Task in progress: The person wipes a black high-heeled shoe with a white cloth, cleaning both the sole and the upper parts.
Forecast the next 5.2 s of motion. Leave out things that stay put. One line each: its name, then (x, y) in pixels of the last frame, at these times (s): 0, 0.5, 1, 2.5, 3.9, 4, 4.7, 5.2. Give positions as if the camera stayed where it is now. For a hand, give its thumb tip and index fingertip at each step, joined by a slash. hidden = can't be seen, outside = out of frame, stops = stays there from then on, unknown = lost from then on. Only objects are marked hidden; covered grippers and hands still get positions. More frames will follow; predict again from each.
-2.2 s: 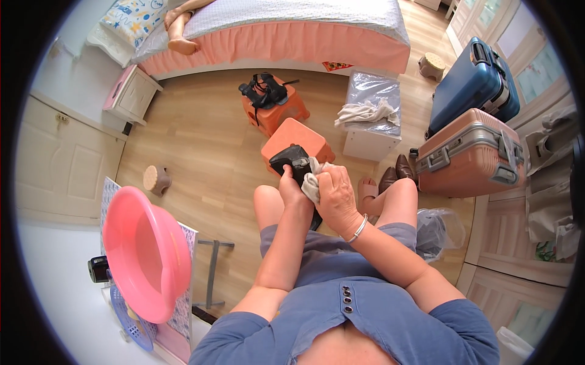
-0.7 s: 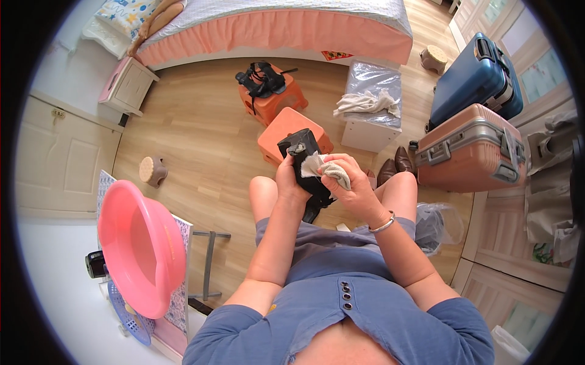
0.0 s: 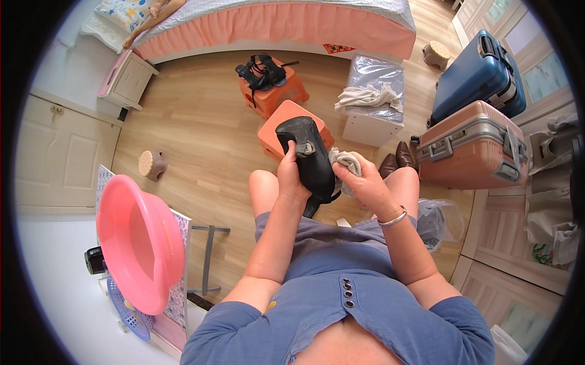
black high-heeled shoe: (308, 158) (327, 160) (350, 165) (346, 179) (332, 175) (325, 167) (330, 173) (334, 177)
white cloth: (346, 167) (346, 133) (377, 138) (391, 124) (353, 140) (350, 147) (337, 166) (342, 166)
left hand: (290, 140)/(311, 136) (322, 160)/(329, 160) (344, 187)/(335, 183) (335, 164)/(343, 160) (319, 159)/(329, 160) (313, 153)/(324, 154) (322, 159)/(327, 158) (325, 157)/(328, 158)
right hand: (336, 164)/(334, 163) (347, 149)/(338, 131) (376, 119)/(364, 123) (380, 126)/(380, 118) (355, 147)/(359, 141) (349, 154)/(354, 150) (342, 186)/(333, 167) (340, 175)/(332, 153)

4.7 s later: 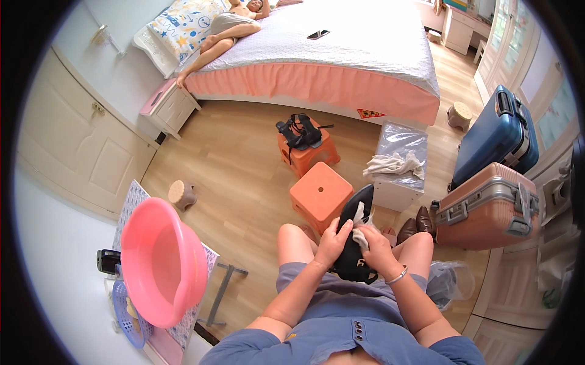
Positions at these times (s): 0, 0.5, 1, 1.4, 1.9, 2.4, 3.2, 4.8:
black high-heeled shoe: (354, 234) (357, 238) (363, 239) (355, 230) (356, 237) (351, 233) (349, 236) (340, 231)
white cloth: (360, 228) (364, 228) (366, 217) (365, 216) (365, 234) (356, 213) (352, 215) (353, 237)
left hand: (348, 221)/(352, 220) (351, 219)/(353, 221) (357, 221)/(355, 221) (350, 214)/(356, 214) (353, 222)/(355, 221) (347, 220)/(346, 217) (339, 222)/(342, 218) (326, 223)/(338, 216)
right hand: (362, 246)/(356, 229) (362, 236)/(357, 217) (360, 220)/(362, 214) (358, 225)/(364, 204) (364, 245)/(357, 223) (356, 220)/(355, 212) (354, 222)/(352, 214) (363, 252)/(354, 240)

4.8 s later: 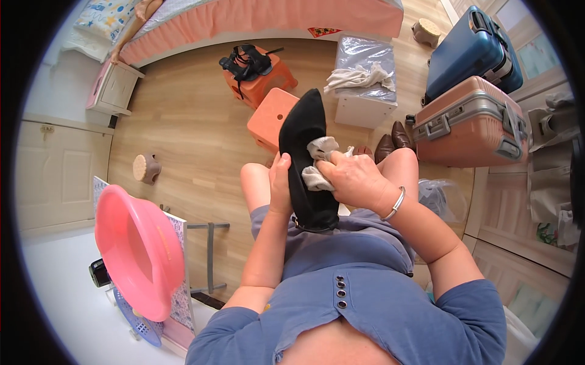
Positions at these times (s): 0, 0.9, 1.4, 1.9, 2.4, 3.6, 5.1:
black high-heeled shoe: (304, 160) (310, 165) (316, 162) (295, 151) (293, 156) (323, 158) (326, 132)
white cloth: (322, 164) (342, 162) (329, 189) (340, 178) (350, 150) (323, 180) (362, 124)
left hand: (285, 154)/(299, 142) (296, 141)/(314, 149) (300, 147)/(308, 146) (272, 138)/(300, 131) (272, 141)/(302, 140) (312, 132)/(323, 142) (291, 137)/(273, 114)
right hand: (338, 180)/(324, 167) (344, 188)/(337, 168) (344, 215)/(334, 210) (362, 162)/(342, 162) (357, 166)/(346, 137) (315, 205)/(315, 199) (354, 120)/(349, 127)

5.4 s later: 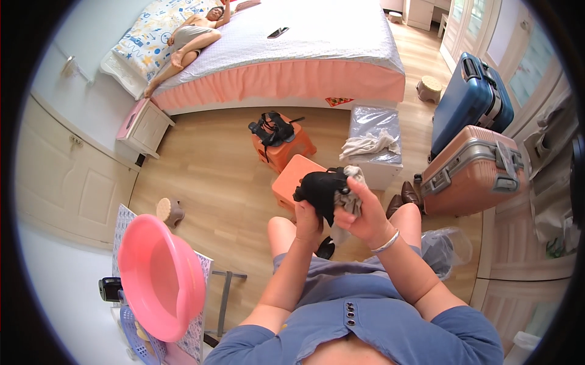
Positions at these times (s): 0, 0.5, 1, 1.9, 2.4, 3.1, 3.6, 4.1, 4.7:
black high-heeled shoe: (320, 190) (304, 199) (308, 201) (310, 226) (315, 228) (304, 230) (304, 220) (312, 216) (335, 217)
white cloth: (349, 189) (337, 199) (314, 208) (338, 212) (315, 217) (316, 219) (316, 231) (352, 197) (360, 194)
left hand: (311, 200)/(322, 182) (287, 188)/(300, 177) (297, 192)/(314, 183) (295, 209)/(305, 201) (294, 215)/(307, 207) (289, 212)/(301, 201) (278, 212)/(296, 203) (286, 207)/(295, 211) (330, 217)/(314, 208)
right hand: (347, 180)/(340, 188) (352, 190)/(343, 189) (317, 222)/(310, 205) (350, 199)/(347, 201) (311, 214)/(307, 204) (312, 217)/(317, 217) (323, 239)/(315, 233) (344, 229)/(341, 203) (358, 183)/(346, 189)

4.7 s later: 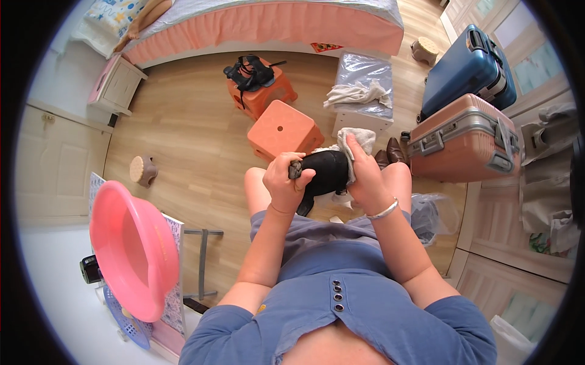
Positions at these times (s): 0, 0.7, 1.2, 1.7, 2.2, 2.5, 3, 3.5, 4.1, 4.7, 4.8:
black high-heeled shoe: (324, 171) (342, 157) (326, 168) (316, 169) (329, 180) (332, 172) (323, 177) (301, 128) (261, 94) (247, 71) (249, 70)
white cloth: (354, 146) (400, 141) (341, 185) (394, 147) (353, 142) (372, 144) (358, 132) (357, 133) (330, 137) (321, 149) (323, 150)
left hand: (318, 172)/(298, 159) (312, 165)/(303, 168) (320, 157)/(335, 162) (299, 169)/(319, 170) (315, 180)/(329, 168) (311, 178)/(328, 170) (313, 171)/(327, 180) (283, 149)/(290, 145) (264, 104)/(267, 104) (246, 77)/(249, 79) (249, 74)/(250, 77)
right hand: (352, 133)/(337, 138) (393, 132)/(383, 130) (325, 199)/(329, 194) (421, 133)/(403, 125) (341, 151)/(350, 137) (375, 130)/(361, 131) (349, 134)/(353, 125) (348, 131)/(353, 128) (333, 130)/(332, 130) (318, 154)/(318, 148) (320, 153)/(321, 148)

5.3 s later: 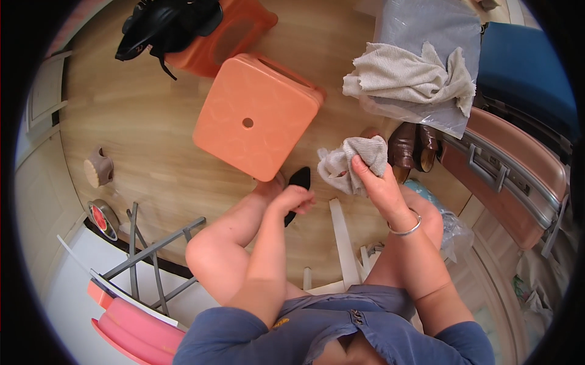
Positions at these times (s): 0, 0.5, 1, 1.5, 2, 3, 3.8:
black high-heeled shoe: (297, 190) (297, 190) (311, 202) (333, 207) (362, 269) (323, 255) (339, 271)
white cloth: (354, 162) (357, 167) (367, 167) (409, 221) (311, 353) (413, 322) (431, 312)
left hand: (311, 194)/(311, 202) (282, 240)/(284, 233) (319, 225)/(312, 221) (262, 254)/(294, 233) (295, 308)/(314, 296) (315, 321)/(334, 299) (308, 343)/(343, 316)
right hand: (356, 157)/(348, 151) (360, 164)/(354, 158) (363, 167)/(357, 157) (417, 215)/(402, 203) (413, 362)/(368, 345) (414, 349)/(402, 297) (448, 326)/(410, 297)

